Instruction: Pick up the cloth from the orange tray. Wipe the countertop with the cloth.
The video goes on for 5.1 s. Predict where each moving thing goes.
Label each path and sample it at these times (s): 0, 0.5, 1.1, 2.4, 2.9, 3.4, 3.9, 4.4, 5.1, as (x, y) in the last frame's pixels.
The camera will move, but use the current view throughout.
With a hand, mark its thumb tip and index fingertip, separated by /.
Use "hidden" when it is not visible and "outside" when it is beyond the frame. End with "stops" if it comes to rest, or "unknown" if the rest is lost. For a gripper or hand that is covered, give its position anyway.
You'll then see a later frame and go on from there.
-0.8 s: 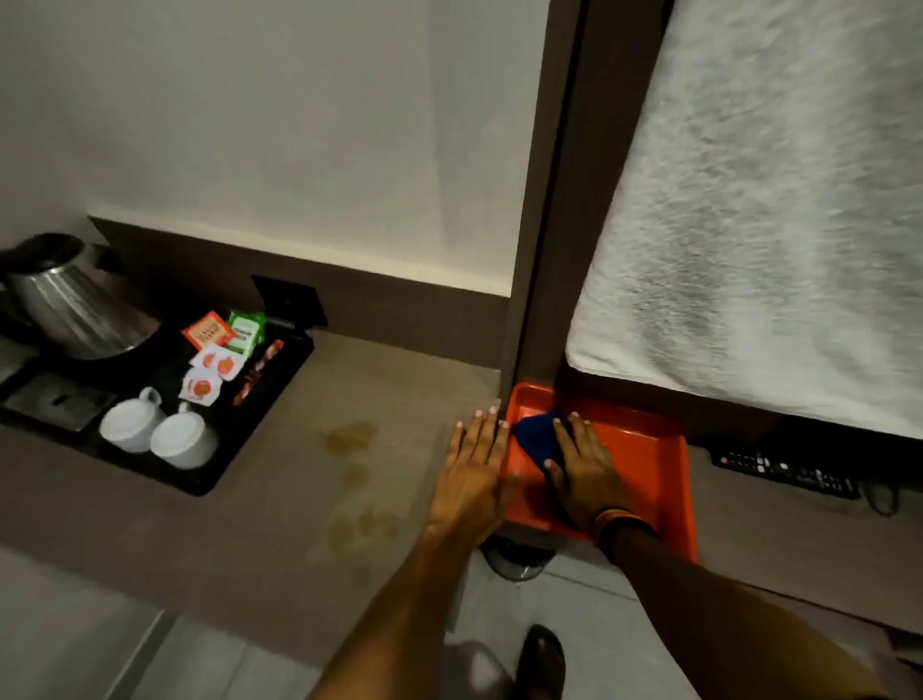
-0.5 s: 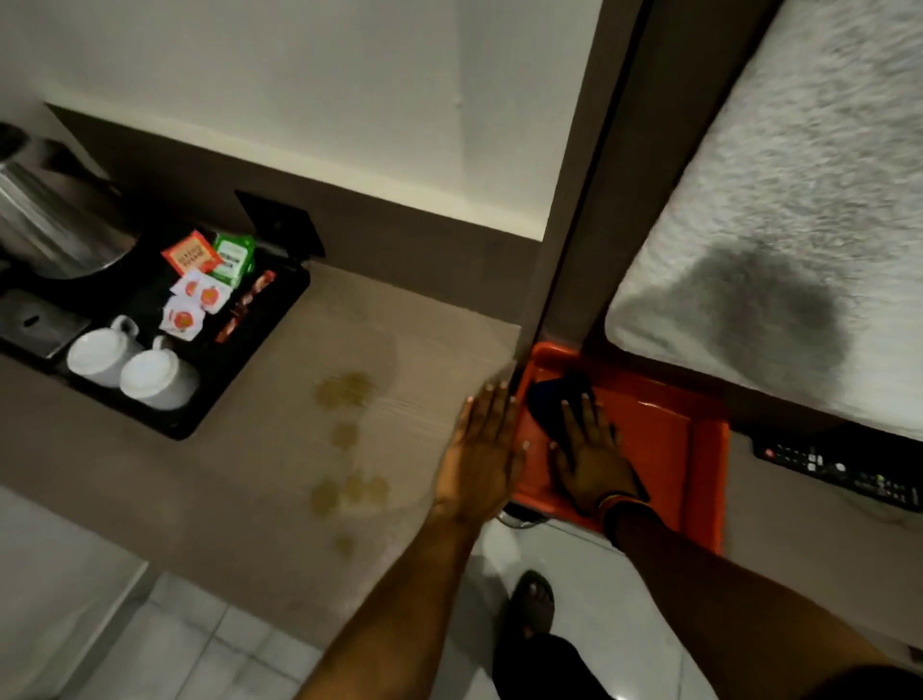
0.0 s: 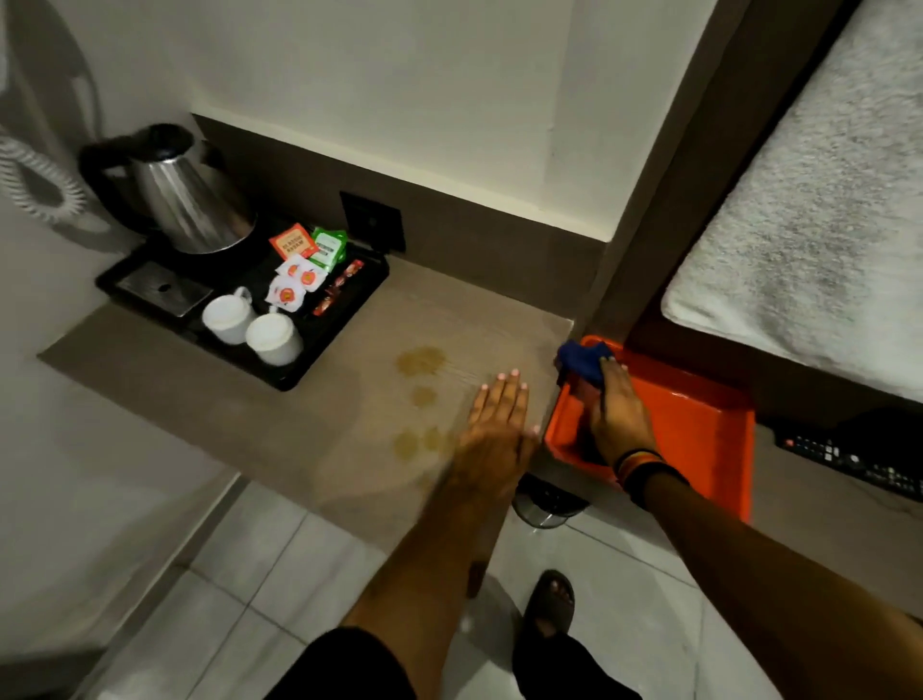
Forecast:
dark blue cloth: (584, 368) (462, 491) (451, 469) (444, 394) (438, 415) (437, 436) (471, 418) (374, 412) (411, 519)
left hand: (534, 428)/(523, 387) (328, 475)/(311, 437) (327, 472)/(313, 435) (319, 466)/(313, 432) (321, 461)/(311, 419) (299, 458)/(287, 421) (309, 448)/(307, 414) (309, 450)/(305, 414) (322, 452)/(307, 407)
right hand: (603, 403)/(608, 365) (443, 471)/(457, 429) (436, 455)/(437, 418) (429, 381)/(429, 353) (420, 402)/(417, 373) (421, 422)/(415, 391) (455, 404)/(453, 377) (353, 412)/(345, 381) (405, 544)/(372, 502)

